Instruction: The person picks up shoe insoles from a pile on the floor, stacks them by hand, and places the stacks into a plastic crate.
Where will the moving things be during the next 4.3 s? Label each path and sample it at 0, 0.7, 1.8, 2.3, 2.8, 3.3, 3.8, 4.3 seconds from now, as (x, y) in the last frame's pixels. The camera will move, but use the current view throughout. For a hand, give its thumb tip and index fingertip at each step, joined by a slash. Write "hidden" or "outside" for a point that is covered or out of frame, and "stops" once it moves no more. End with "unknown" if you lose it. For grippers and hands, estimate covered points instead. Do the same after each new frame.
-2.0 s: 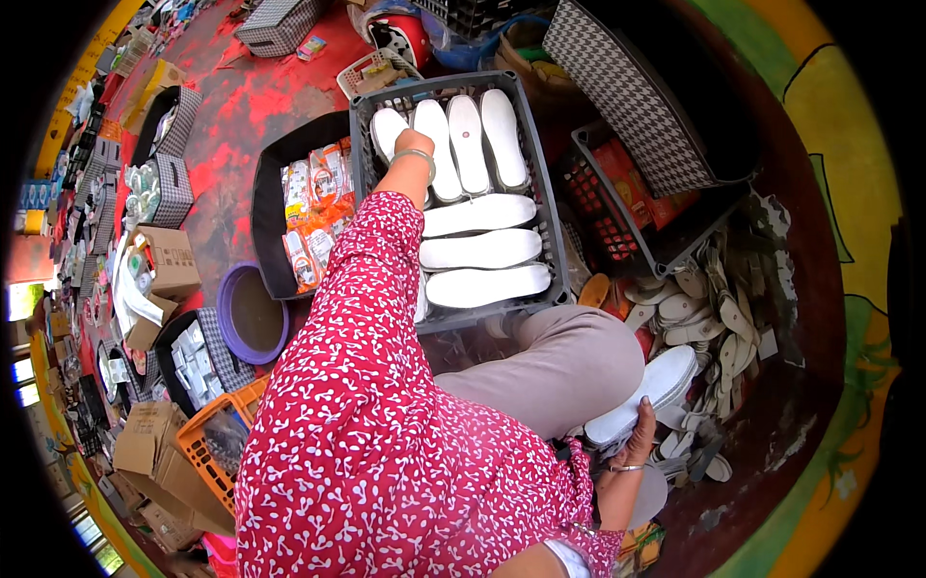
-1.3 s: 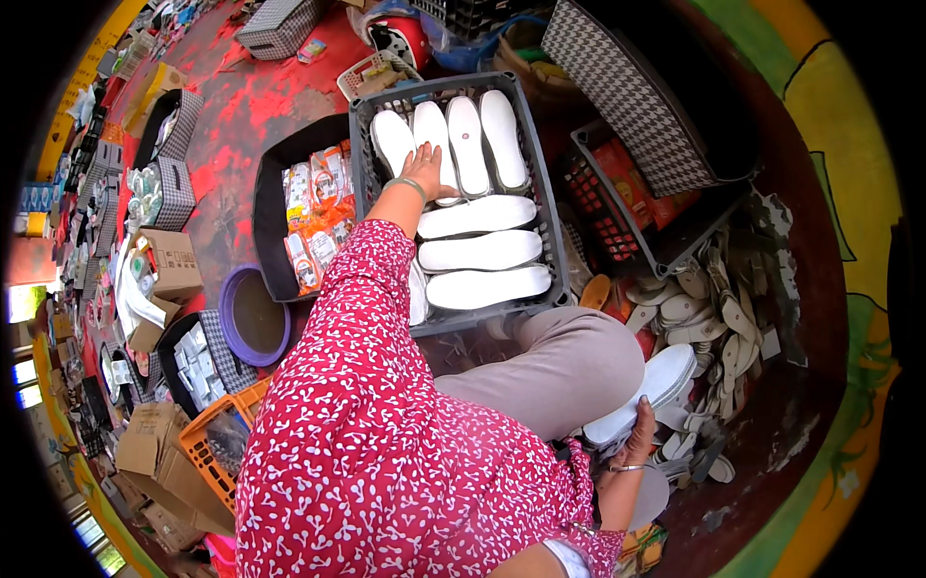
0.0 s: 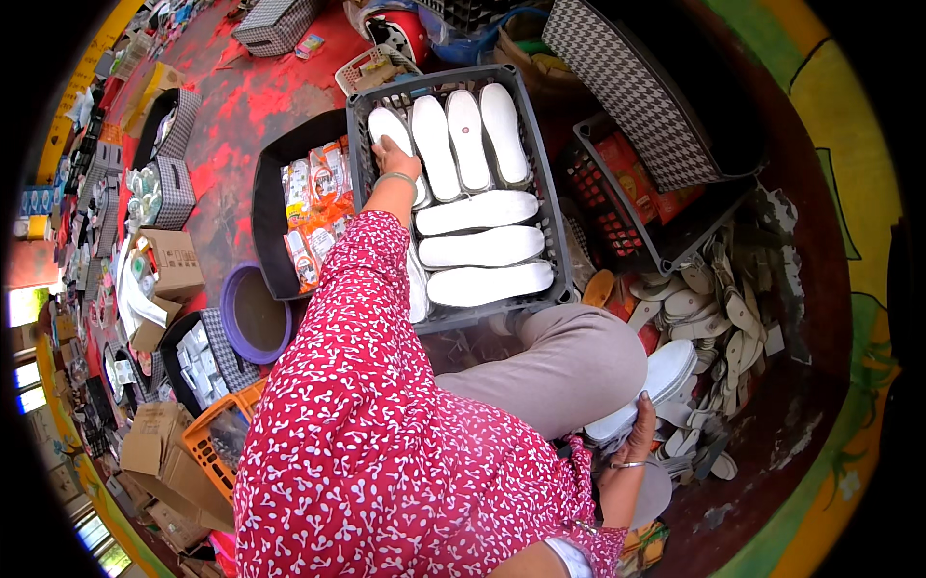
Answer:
stack of white insoles with red sticker: (650, 390) (651, 394) (659, 383) (661, 365) (670, 371) (677, 374) (660, 353) (667, 360)
white insole: (394, 147) (393, 148) (439, 176) (439, 176) (439, 176) (439, 176) (439, 176) hidden
white insole: hidden hidden hidden hidden (707, 406) (682, 393) (668, 313) (462, 128)
left hand: (415, 157)/(380, 136) (411, 148)/(383, 131) (496, 164)/(499, 153) (651, 391)/(662, 330) (660, 382)/(675, 359) (642, 333)/(652, 333) (595, 241)/(609, 238) (423, 103)/(434, 94)
right hand: (644, 395)/(633, 386) (645, 400)/(631, 393) (666, 405)/(644, 368) (628, 389)/(644, 352) (638, 392)/(652, 352) (653, 396)/(653, 358) (627, 387)/(647, 356) (632, 382)/(640, 373)

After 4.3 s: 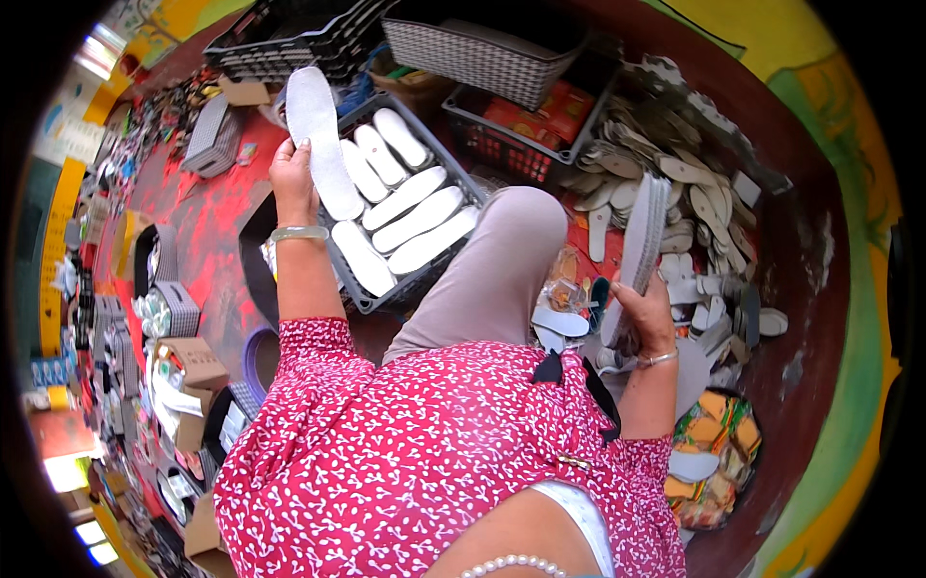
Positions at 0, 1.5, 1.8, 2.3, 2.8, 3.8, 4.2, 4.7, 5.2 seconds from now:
stack of white insoles with red sticker: (639, 246) (604, 242) (605, 243) (605, 243) (612, 251) (611, 248) (615, 239) (627, 240) (628, 256)
white insole: (323, 143) (327, 193) stops
left hand: (308, 142)/(313, 131) (344, 179)/(344, 180) (345, 173)/(338, 171) (364, 170)/(347, 157) (361, 171)/(347, 162) (355, 159)/(345, 149) (416, 138)/(414, 127) (633, 264)/(621, 204) (629, 265)/(634, 237)
right hand: (613, 285)/(621, 274) (595, 262)/(592, 267) (592, 260)/(592, 264) (592, 262)/(593, 265) (597, 270)/(597, 266) (594, 271)/(595, 268) (606, 249)/(595, 247) (596, 271)/(604, 243) (612, 282)/(612, 253)

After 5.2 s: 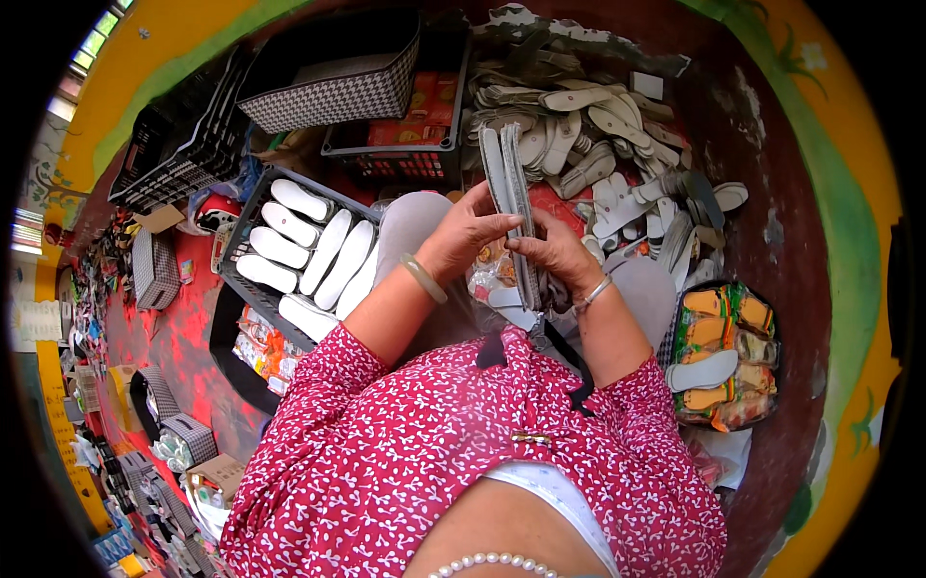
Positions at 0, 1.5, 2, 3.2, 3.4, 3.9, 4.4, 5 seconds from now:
stack of white insoles with red sticker: (517, 210) (515, 216) (527, 208) (576, 194) (574, 192) (553, 197) (540, 198) (530, 199)
white insole: (496, 188) (502, 209) (506, 209) (346, 196) (322, 218) (254, 281) (280, 250) (289, 254)
grey wiping cloth: hidden hidden hidden (569, 288) (573, 285) (555, 282) (551, 277) (544, 274)
left hand: (516, 218)/(516, 189) (517, 232)/(518, 199) (503, 213)/(513, 203) (326, 202)/(332, 181) (303, 229)/(302, 226) (249, 289)/(246, 281) (268, 261)/(269, 257) (278, 261)/(281, 261)
right hand: (510, 243)/(506, 215) (508, 251)/(506, 219) (511, 238)/(523, 205) (553, 217)/(564, 198) (555, 221)/(563, 205) (539, 224)/(545, 211) (527, 226)/(535, 218) (522, 226)/(530, 222)

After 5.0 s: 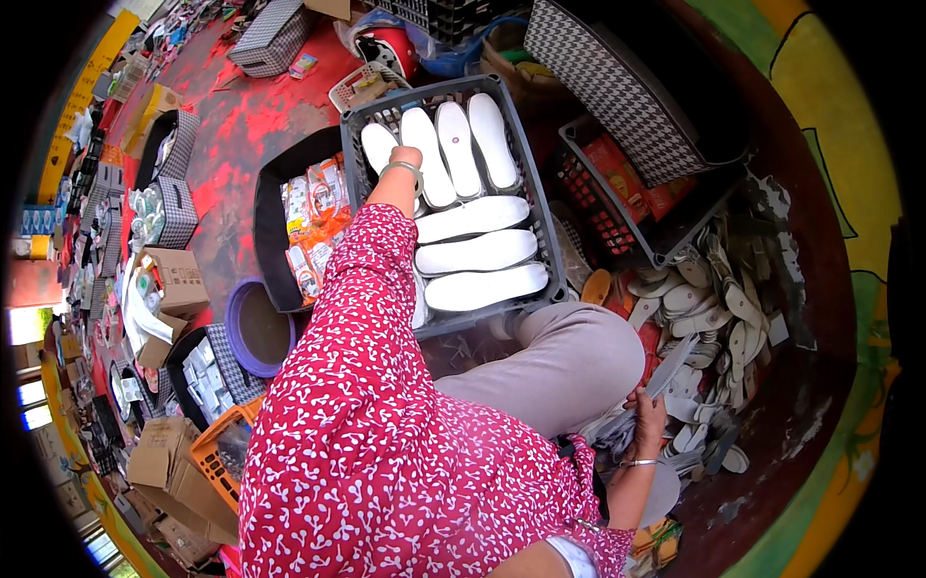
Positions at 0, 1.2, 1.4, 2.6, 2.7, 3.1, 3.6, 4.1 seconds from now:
stack of white insoles with red sticker: (663, 376) (661, 380) (663, 380) (687, 391) (691, 389) (696, 372) (671, 392) (659, 414)
grey wiping cloth: (613, 431) (612, 434) (615, 433) (643, 442) (646, 442) (661, 444) (676, 447) (667, 443)
left hand: (413, 155)/(414, 155) (448, 163)/(432, 140) (415, 152)/(393, 144) (576, 201)/(583, 191) (649, 280)/(662, 259) (694, 403)/(704, 371) (679, 387)/(678, 386) (677, 408)/(673, 406)
right hand: (640, 389)/(642, 384) (637, 389)/(641, 381) (639, 391)/(643, 384) (683, 410)/(671, 372) (681, 406)/(675, 370) (657, 395)/(692, 374) (721, 409)/(721, 385) (717, 406)/(707, 400)

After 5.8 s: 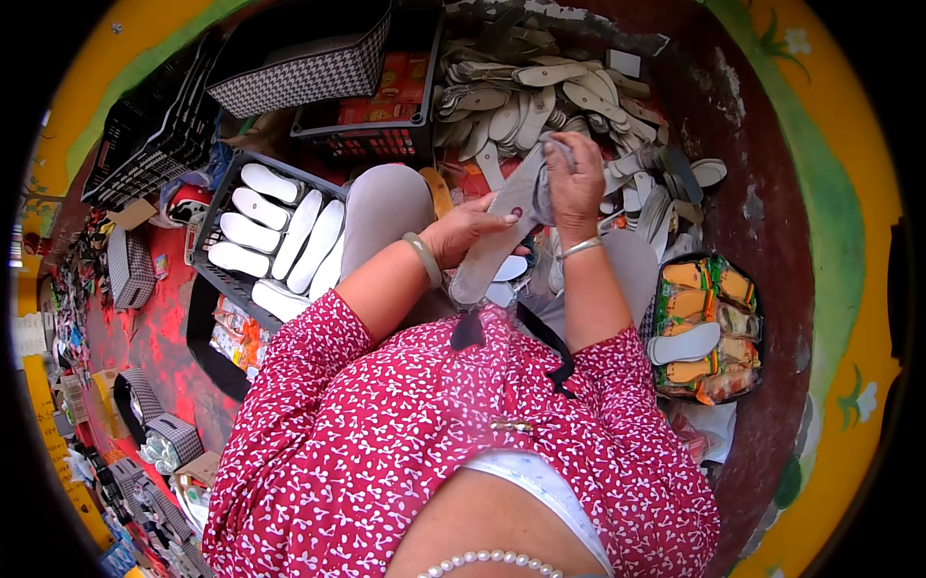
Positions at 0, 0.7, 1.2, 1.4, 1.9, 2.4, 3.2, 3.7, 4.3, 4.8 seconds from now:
stack of white insoles with red sticker: (503, 224) (456, 177) (499, 217) (504, 227) (506, 234) (505, 216) (469, 181) (503, 223) (506, 222) (504, 231)
grey wiping cloth: (547, 188) (450, 267) (531, 206) (551, 199) (549, 202) (566, 181) (540, 262) (569, 241) (578, 248) (581, 241)
left hand: (514, 217)/(525, 198) (433, 143)/(475, 140) (497, 188)/(514, 196) (515, 216)/(530, 204) (508, 241)/(527, 203) (509, 197)/(522, 187) (448, 149)/(480, 146) (503, 189)/(522, 187) (511, 203)/(525, 191) (514, 207)/(526, 204)
right hand: (548, 146)/(556, 138) (451, 261)/(443, 250) (531, 176)/(533, 164) (553, 163)/(560, 151) (559, 164)/(561, 143) (580, 153)/(585, 138) (530, 236)/(517, 229) (577, 177)/(543, 143) (574, 178)/(556, 151) (575, 172)/(559, 177)

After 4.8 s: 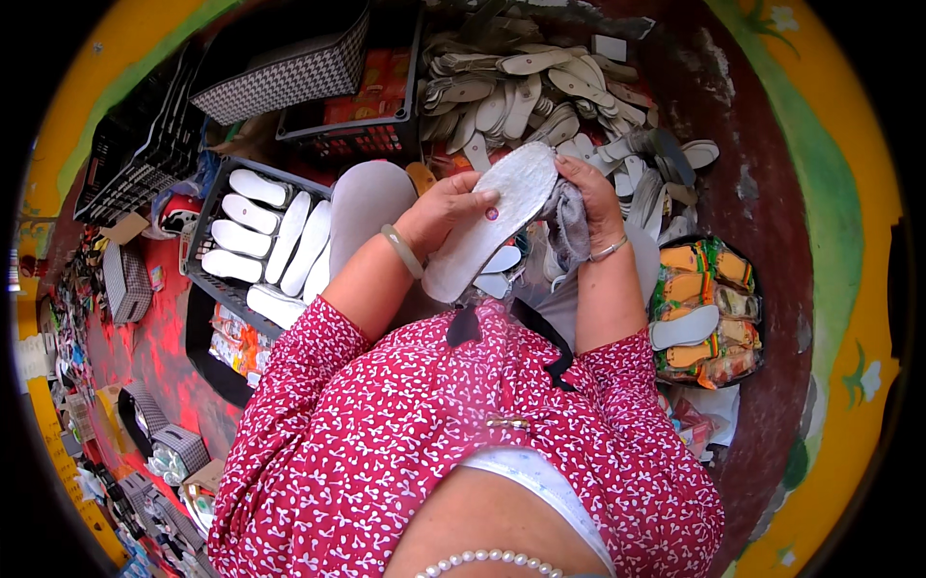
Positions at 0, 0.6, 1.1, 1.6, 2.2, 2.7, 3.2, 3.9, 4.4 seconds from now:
stack of white insoles with red sticker: (489, 221) (480, 213) (451, 160) (453, 147) (285, 133) (227, 246) (252, 218) stops
grey wiping cloth: (569, 227) (581, 222) (547, 263) (527, 263) (521, 259) (516, 246) (503, 243) stops
left hand: (496, 196)/(509, 192) (487, 184)/(499, 186) (424, 138)/(434, 130) (435, 144)/(446, 134) (274, 149)/(282, 136) (219, 256)/(221, 251) (243, 226)/(248, 225) (246, 229)/(242, 234) (258, 213)/(240, 204)
right hand: (559, 157)/(542, 164) (593, 159)/(581, 166) (500, 218)/(498, 224) (500, 203)/(490, 211) (501, 196)/(486, 193) (485, 197)/(477, 203) (474, 194)/(470, 206) stops

